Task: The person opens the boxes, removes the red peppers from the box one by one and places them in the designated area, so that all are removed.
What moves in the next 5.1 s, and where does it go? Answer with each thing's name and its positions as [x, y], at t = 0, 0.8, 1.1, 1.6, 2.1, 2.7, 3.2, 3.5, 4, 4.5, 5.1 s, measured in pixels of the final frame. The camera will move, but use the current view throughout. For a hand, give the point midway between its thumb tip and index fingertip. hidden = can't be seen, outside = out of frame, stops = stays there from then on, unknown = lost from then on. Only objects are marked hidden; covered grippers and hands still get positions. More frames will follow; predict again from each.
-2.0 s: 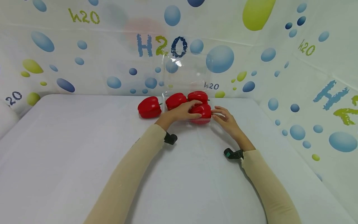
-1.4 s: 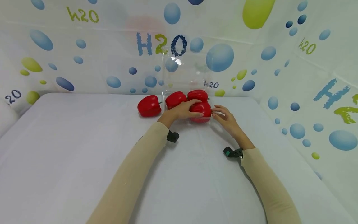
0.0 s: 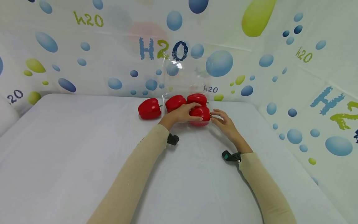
red bell pepper: [199, 116] [199, 116] [199, 115] [199, 114] [199, 113] [199, 111] stops

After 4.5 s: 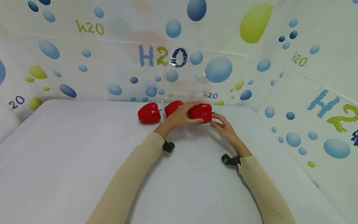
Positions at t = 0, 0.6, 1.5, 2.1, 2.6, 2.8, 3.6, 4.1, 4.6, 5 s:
red bell pepper: [200, 113] [200, 114] [199, 113] [192, 113] [188, 114] [187, 114] [178, 113] [174, 112] [167, 111] [162, 111]
left hand: [198, 112] [198, 113] [196, 113] [189, 112] [185, 113] [183, 113] [175, 112] [168, 112] [162, 110] [156, 109]

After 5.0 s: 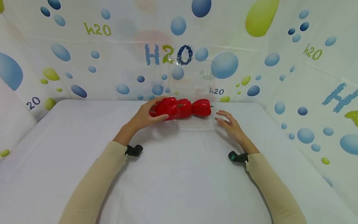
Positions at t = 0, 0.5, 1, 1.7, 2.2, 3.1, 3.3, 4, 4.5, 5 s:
red bell pepper: [167, 109] [161, 110] [156, 111] [153, 114] [153, 118] [150, 121] stops
left hand: [162, 107] [156, 108] [150, 108] [146, 111] [147, 115] [147, 118] [146, 118] [146, 118] [145, 117] [144, 114]

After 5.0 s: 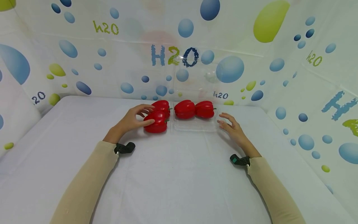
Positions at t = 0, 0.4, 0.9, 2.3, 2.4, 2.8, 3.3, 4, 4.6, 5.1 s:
left hand: [149, 115] [150, 114] [153, 114] [165, 115] [167, 116] [172, 114] [178, 112] [184, 110] stops

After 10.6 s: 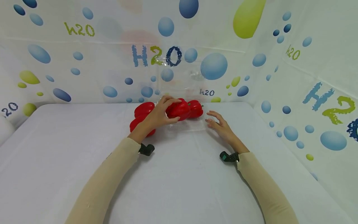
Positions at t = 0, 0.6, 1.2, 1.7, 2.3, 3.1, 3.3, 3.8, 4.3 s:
red bell pepper: [178, 110] [180, 112] [182, 113] [182, 113] [184, 113] [190, 118] [191, 120] [195, 124] [197, 129]
left hand: [176, 111] [177, 113] [179, 114] [179, 115] [180, 115] [187, 120] [187, 122] [191, 127] [193, 131]

